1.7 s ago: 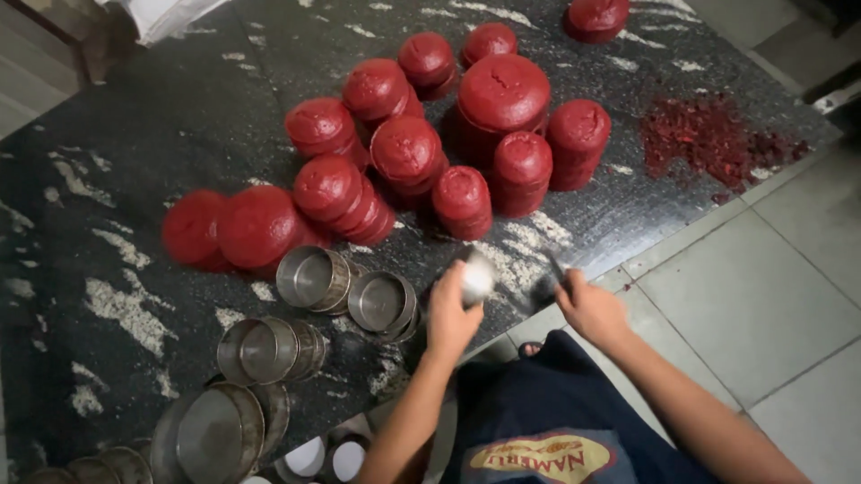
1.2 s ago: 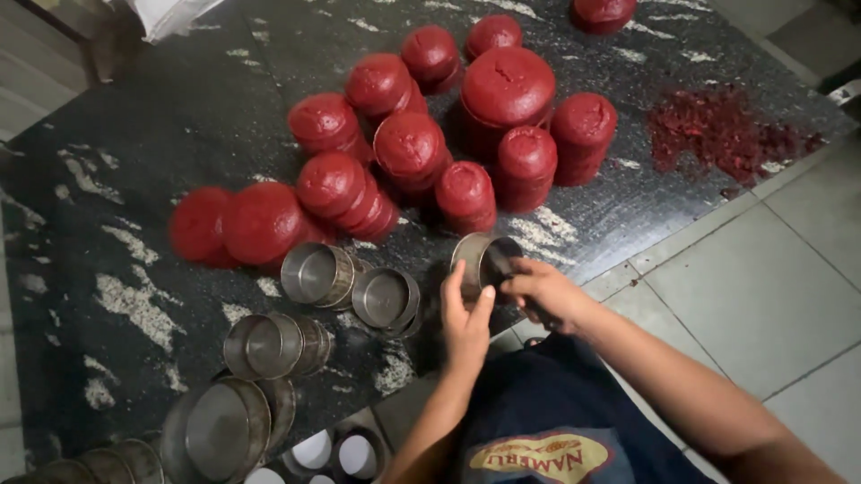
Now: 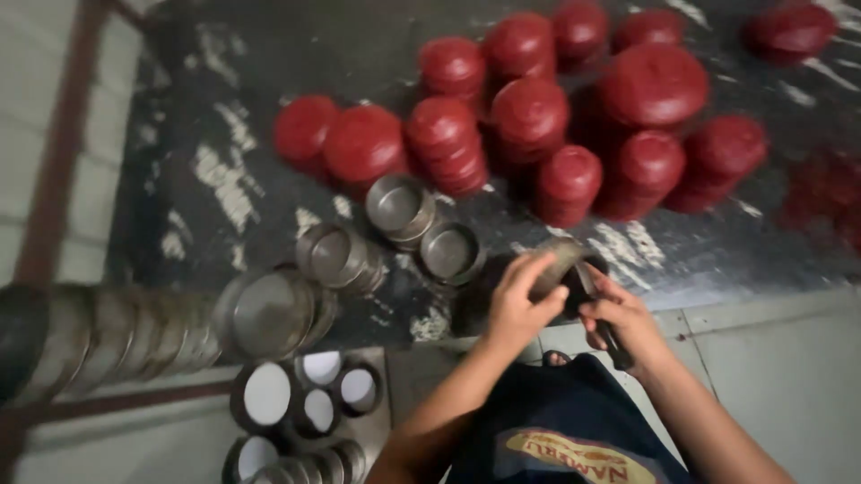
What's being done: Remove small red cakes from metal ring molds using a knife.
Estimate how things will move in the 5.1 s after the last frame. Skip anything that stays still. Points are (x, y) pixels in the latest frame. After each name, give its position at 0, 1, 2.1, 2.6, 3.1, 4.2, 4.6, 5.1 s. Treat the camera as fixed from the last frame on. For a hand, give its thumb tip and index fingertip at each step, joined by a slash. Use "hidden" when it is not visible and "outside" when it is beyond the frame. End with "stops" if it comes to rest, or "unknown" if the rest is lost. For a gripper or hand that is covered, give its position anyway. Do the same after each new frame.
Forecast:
black-handled knife: (599, 309) (575, 327) (594, 311) (602, 306) (583, 295) hidden hidden (575, 273)
round metal cake tin: (562, 277) (562, 293) (560, 273) (566, 269) (570, 275) (529, 258) (504, 283) (522, 312)
left hand: (562, 291)/(545, 255) (558, 296)/(555, 260) (559, 287)/(545, 242) (561, 279)/(548, 245) (568, 268)/(571, 238) (508, 250)/(513, 215) (495, 241)/(522, 211) (540, 268)/(546, 228)
right hand: (592, 314)/(585, 272) (572, 330)/(564, 281) (578, 318)/(576, 276) (588, 307)/(586, 265) (598, 325)/(571, 280) (582, 340)/(566, 297) (556, 292)/(542, 278) (588, 290)/(597, 292)

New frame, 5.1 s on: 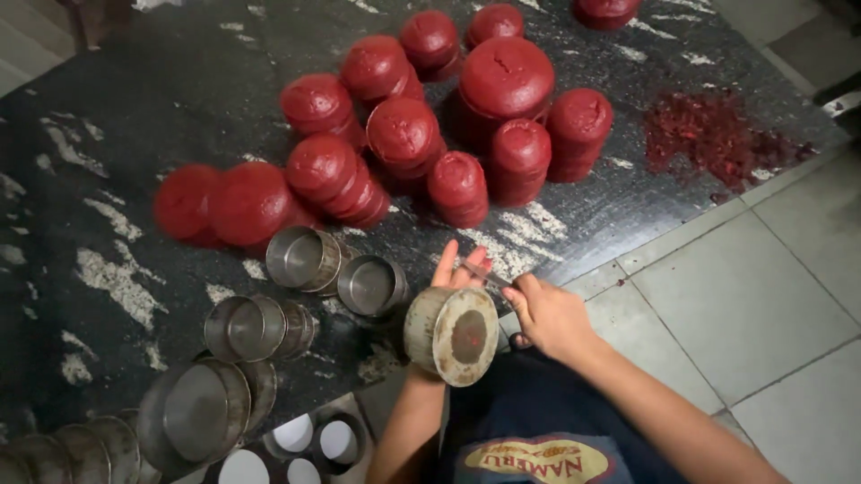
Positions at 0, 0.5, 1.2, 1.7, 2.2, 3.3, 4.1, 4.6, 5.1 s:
black-handled knife: (492, 278) (481, 288) (478, 290) (512, 279) (510, 265) (516, 249) (511, 291) (481, 303) (475, 303)
round metal cake tin: (452, 333) (458, 340) (453, 353) (441, 311) (464, 353) (458, 324) (361, 290) (364, 276) (364, 276)
left hand: (456, 287)/(453, 245) (461, 290)/(468, 257) (456, 299)/(465, 265) (424, 281)/(444, 265) (459, 295)/(454, 267) (433, 283)/(436, 266) (348, 310)/(336, 295) (301, 348)/(310, 350) (224, 374)/(236, 372)
right hand: (507, 292)/(518, 289) (499, 301)/(511, 299) (493, 302)/(506, 294) (526, 285)/(530, 305) (519, 271)/(530, 288) (524, 268)/(539, 275) (524, 318)/(525, 290) (493, 325)/(485, 304) (484, 323)/(477, 299)

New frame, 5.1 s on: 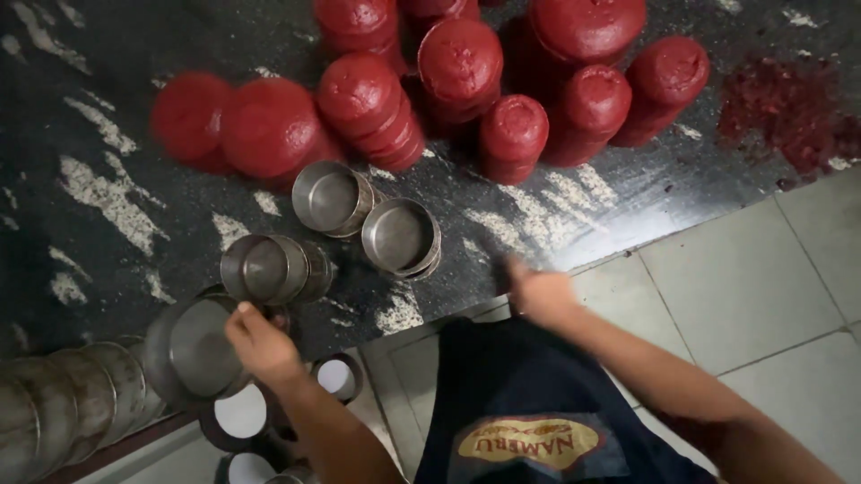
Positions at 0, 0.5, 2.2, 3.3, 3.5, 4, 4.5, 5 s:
black-handled knife: (509, 266) (637, 213) (787, 186) (691, 297) (633, 285) (606, 272) (602, 278) (596, 261)
small metal ring mold: (273, 269) (275, 263) hidden (553, 222) stops
round metal cake tin: (243, 269) (252, 262) hidden (411, 232) stops
left hand: (243, 308)/(255, 305) (246, 285)/(280, 296) unknown
right hand: (516, 288)/(512, 261) (626, 243)/(646, 223) (795, 203)/(775, 221) (686, 310)/(695, 304) (642, 306)/(640, 300) (561, 255)/(554, 257) (559, 262)/(566, 273) (557, 254)/(564, 267)

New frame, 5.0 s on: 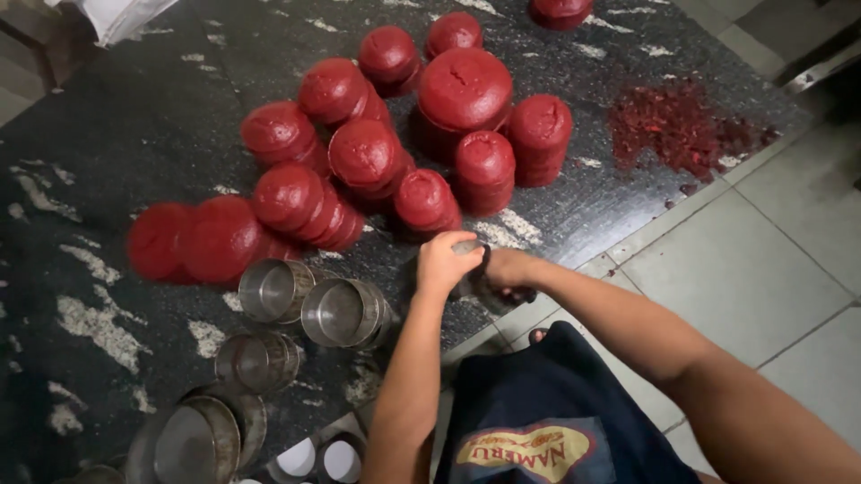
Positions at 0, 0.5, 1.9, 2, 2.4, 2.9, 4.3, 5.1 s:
black-handled knife: (522, 292) (518, 287) (490, 275) (484, 280) (512, 281) (515, 283) (517, 318) (525, 309)
left hand: (480, 250)/(470, 234) (478, 253)/(468, 236) (476, 251)/(465, 233) (475, 251)/(464, 233) (476, 252)/(464, 235) (475, 256)/(465, 237) (471, 268)/(454, 252) (471, 269)/(453, 244)
right hand: (486, 294)/(496, 304) (471, 285)/(485, 295) (489, 289)/(500, 293) (491, 284)/(500, 279) (475, 279)/(485, 292) (468, 278)/(482, 288) (481, 302)/(494, 309) (485, 296)/(499, 303)

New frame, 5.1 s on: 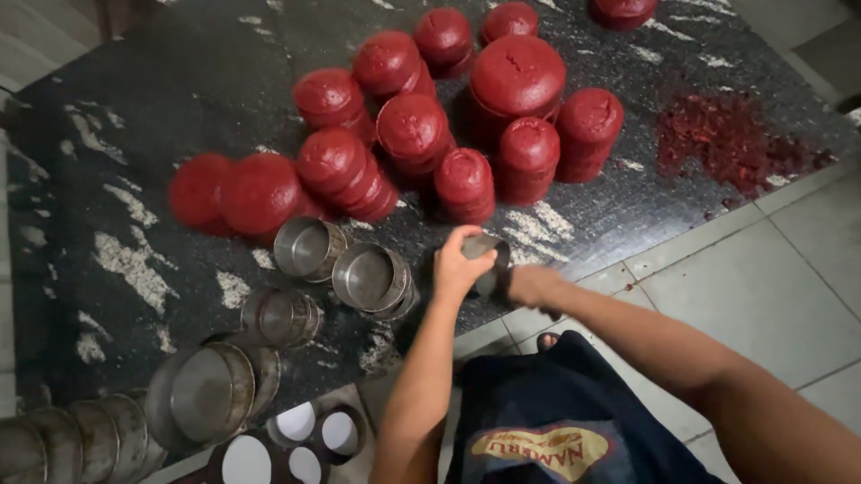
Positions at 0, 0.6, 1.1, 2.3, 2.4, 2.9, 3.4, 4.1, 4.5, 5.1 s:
black-handled knife: (545, 309) (548, 322) (545, 290) (514, 283) (544, 321) (512, 272) (556, 293) (550, 321) (519, 281) (535, 309)
left hand: (497, 262)/(481, 236) (502, 264)/(484, 234) (495, 266)/(480, 243) (501, 264)/(492, 241) (501, 263)/(491, 239) (495, 270)/(479, 247) (510, 265)/(496, 234) (507, 267)/(492, 236) (501, 279)/(484, 245) (504, 258)/(492, 237)
right hand: (506, 292)/(518, 301) (499, 297)/(519, 302) (499, 295)/(518, 307) (512, 299)/(524, 298) (512, 302)/(523, 305) (521, 296)/(524, 283) (507, 292)/(522, 301) (508, 304)/(520, 312) (509, 290)/(518, 303) (494, 281)/(503, 295)

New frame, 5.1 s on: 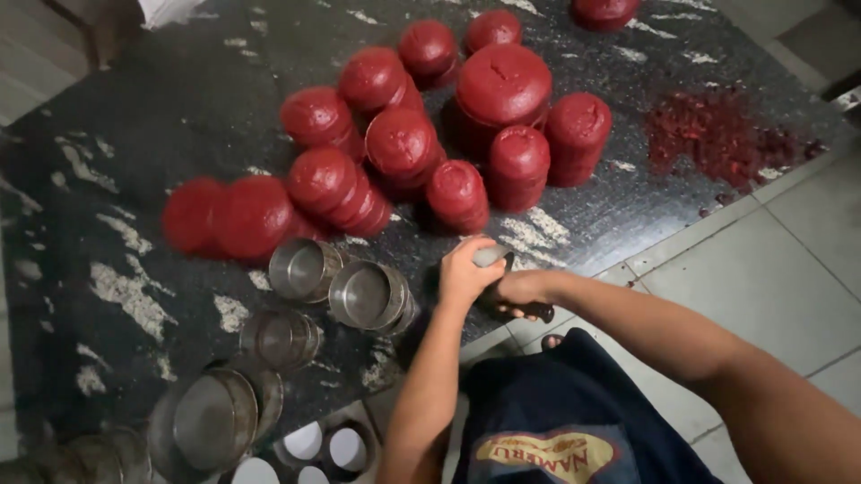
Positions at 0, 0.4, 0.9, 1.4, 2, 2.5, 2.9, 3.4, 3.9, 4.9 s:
black-handled knife: (533, 308) (547, 288) (548, 312) (550, 314) (540, 294) (547, 298) (546, 316) (506, 275) (542, 307) (522, 272)
left hand: (500, 258)/(487, 237) (500, 258)/(489, 237) (504, 256)/(492, 235) (503, 260)/(491, 237) (500, 261)/(485, 243) (500, 263)/(487, 243) (499, 260)/(485, 241) (491, 278)/(475, 249) (502, 260)/(494, 239) (513, 258)/(506, 235)
right hand: (491, 281)/(500, 295) (496, 284)/(511, 296) (517, 295)/(530, 303) (502, 285)/(527, 292) (500, 280)/(514, 294) (496, 293)/(512, 306) (500, 290)/(525, 295) (503, 290)/(516, 294) (508, 295)/(517, 302) (515, 298)/(524, 292)

